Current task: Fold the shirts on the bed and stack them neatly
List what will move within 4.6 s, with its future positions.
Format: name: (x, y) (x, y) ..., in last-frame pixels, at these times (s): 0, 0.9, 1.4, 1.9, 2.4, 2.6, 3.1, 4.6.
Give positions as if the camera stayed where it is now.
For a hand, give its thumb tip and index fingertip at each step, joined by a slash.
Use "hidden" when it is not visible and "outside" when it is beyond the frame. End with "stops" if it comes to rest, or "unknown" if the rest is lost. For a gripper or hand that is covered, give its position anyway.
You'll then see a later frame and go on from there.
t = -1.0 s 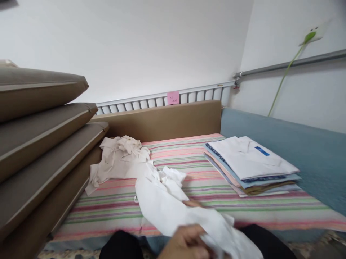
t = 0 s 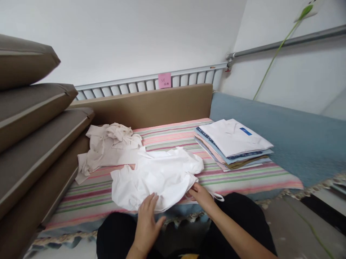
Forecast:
left hand: (160, 212)/(158, 197) (140, 184)/(145, 188) (138, 185)/(136, 187) (137, 211)/(138, 200) (136, 202)/(139, 199) (137, 201)/(138, 201) (138, 201)/(143, 196) (131, 192)/(132, 193)
right hand: (187, 189)/(185, 186) (181, 175)/(174, 171) (182, 172)/(180, 174) (184, 172)/(183, 174) (187, 167)/(186, 172) (184, 167)/(184, 167) (153, 191)/(153, 196) (189, 178)/(184, 176)

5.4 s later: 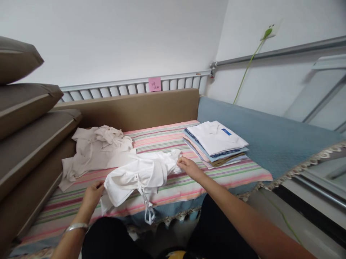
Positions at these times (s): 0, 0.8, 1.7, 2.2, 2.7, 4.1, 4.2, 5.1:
left hand: (107, 186)/(108, 185) (155, 175)/(156, 181) (160, 183)/(156, 175) (155, 183)/(157, 177) (155, 182)/(154, 178) (116, 203)/(117, 201) (114, 204)/(115, 202) (126, 200)/(131, 196)
right hand: (177, 164)/(178, 167) (170, 169)/(171, 172) (164, 169)/(162, 168) (156, 176)/(156, 174) (153, 176)/(150, 171) (150, 182)/(143, 179) (153, 178)/(147, 177) (150, 186)/(145, 186)

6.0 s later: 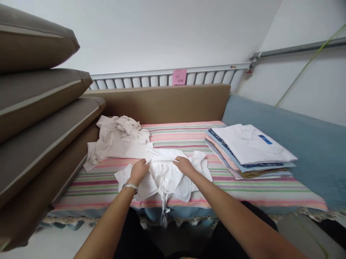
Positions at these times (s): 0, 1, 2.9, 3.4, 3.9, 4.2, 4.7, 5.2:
white shirt with neck ties: (164, 173) (165, 174) (174, 161) (167, 167) (164, 84) (155, 153) (153, 171) (156, 176)
left hand: (147, 164)/(148, 165) (149, 166)/(149, 168) (110, 148)/(110, 148) (102, 124)/(98, 127) unknown
right hand: (174, 162)/(174, 163) (180, 165)/(179, 166) (260, 106)/(257, 107) (235, 98)/(233, 100) outside (209, 164)/(200, 163) (184, 205)/(180, 205) (211, 184)/(211, 178)

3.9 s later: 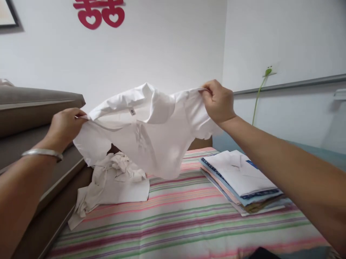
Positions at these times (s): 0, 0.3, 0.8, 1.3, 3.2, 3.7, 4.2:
white shirt with neck ties: (151, 133) (150, 195) (151, 218) (155, 226) (147, 215) (140, 212) (135, 225)
right hand: (205, 91)/(201, 90) (200, 204)/(192, 204) outside (218, 229)/(217, 221) (179, 176)/(182, 177) (161, 175)/(162, 176) (167, 185)/(168, 179)

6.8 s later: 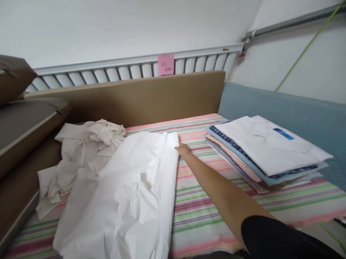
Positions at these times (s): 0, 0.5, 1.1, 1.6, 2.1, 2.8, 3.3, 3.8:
white shirt with neck ties: (127, 198) (129, 194) (131, 197) (129, 193) (126, 194) (139, 184) (145, 183) (124, 216)
right hand: (174, 145)/(176, 145) (161, 160)/(162, 151) (158, 168)/(159, 158) (136, 206)/(133, 194) (121, 147)/(120, 149) (152, 150)/(150, 151) (152, 146)/(151, 141) (128, 179)/(126, 169)

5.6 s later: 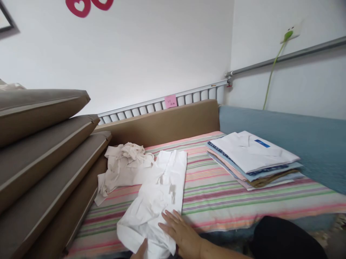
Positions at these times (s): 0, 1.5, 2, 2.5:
white shirt with neck ties: (158, 201) (165, 201) (187, 222) (179, 188)
right hand: (177, 250)/(159, 227) (187, 235)/(177, 235) (222, 250)/(219, 253) (186, 162)/(186, 165)

